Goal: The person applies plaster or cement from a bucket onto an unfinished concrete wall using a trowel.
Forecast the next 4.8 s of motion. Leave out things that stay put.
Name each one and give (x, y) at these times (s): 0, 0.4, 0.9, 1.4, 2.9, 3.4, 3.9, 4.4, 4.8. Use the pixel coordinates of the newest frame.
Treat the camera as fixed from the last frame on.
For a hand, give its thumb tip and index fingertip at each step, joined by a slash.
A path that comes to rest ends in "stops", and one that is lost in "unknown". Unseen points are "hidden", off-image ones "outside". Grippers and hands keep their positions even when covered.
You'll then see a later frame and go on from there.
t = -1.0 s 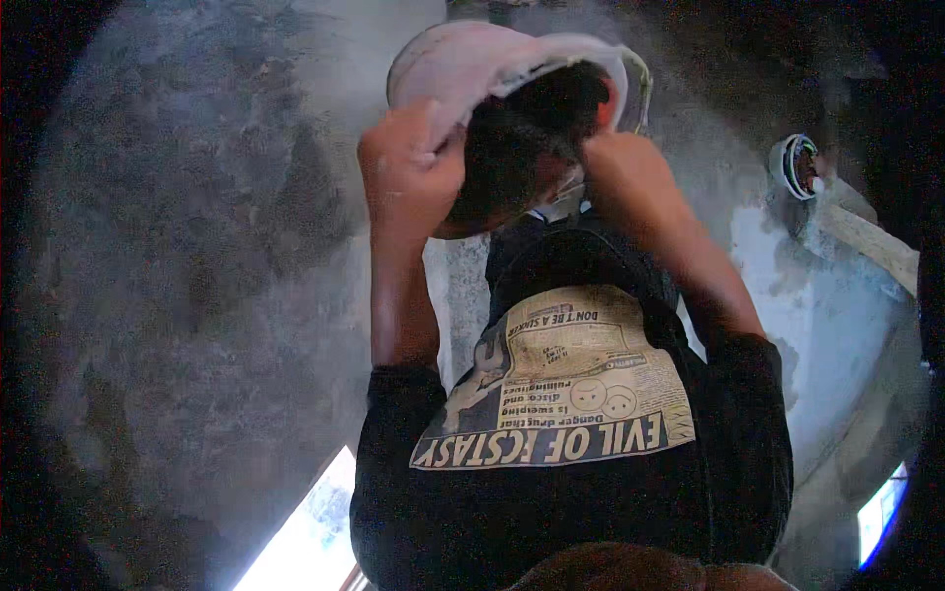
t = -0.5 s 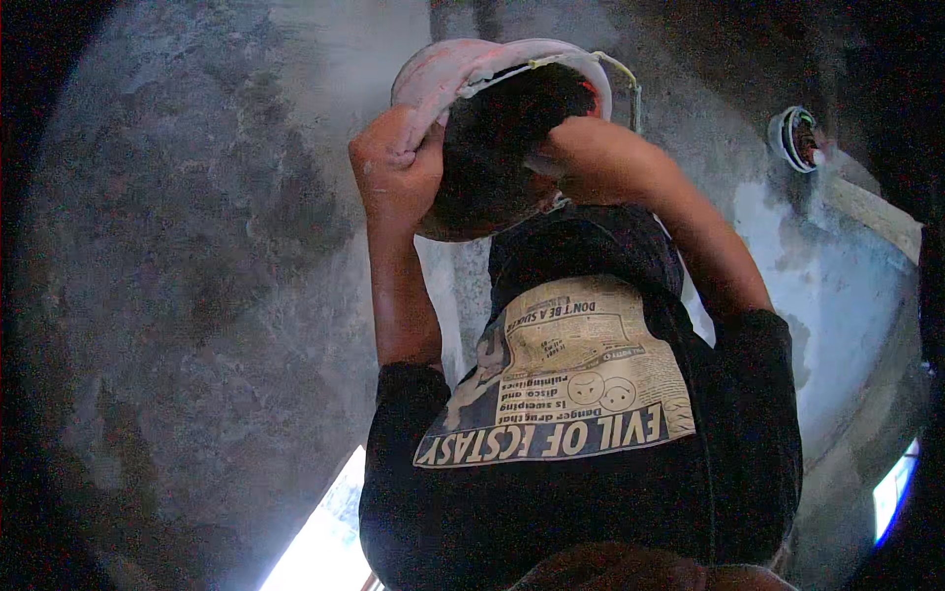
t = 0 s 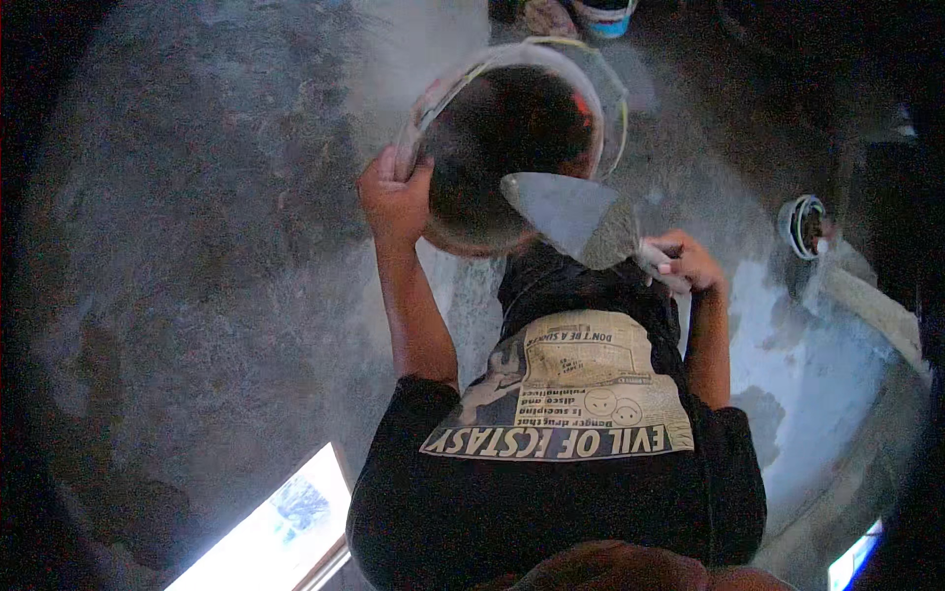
white plaster bucket: (502, 148) (463, 193) (408, 197) (395, 185) (394, 181) stops
metal trowel: (579, 222) (644, 206) (188, 34) hidden hidden hidden hidden hidden hidden
left hand: (430, 154)/(421, 159) (397, 225)/(383, 214) (371, 230)/(357, 219) (360, 216)/(350, 208) (360, 208)/(354, 201) (360, 204)/(351, 194) stops
right hand: (660, 275)/(634, 250) (648, 199)/(640, 187) (316, 28)/outside unknown

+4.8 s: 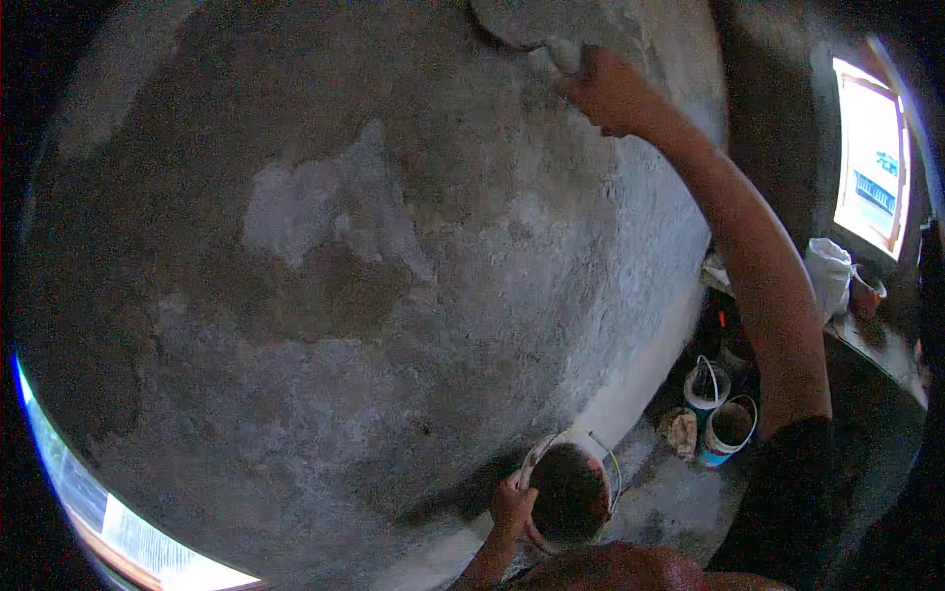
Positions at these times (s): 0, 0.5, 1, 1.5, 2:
metal trowel: (517, 25) (533, 12) outside (593, 6) (518, 4)
right hand: (561, 91)/(583, 67) (599, 63)/(617, 41) (618, 47)/(632, 22) (644, 67)/(656, 41) (599, 79)/(612, 55)

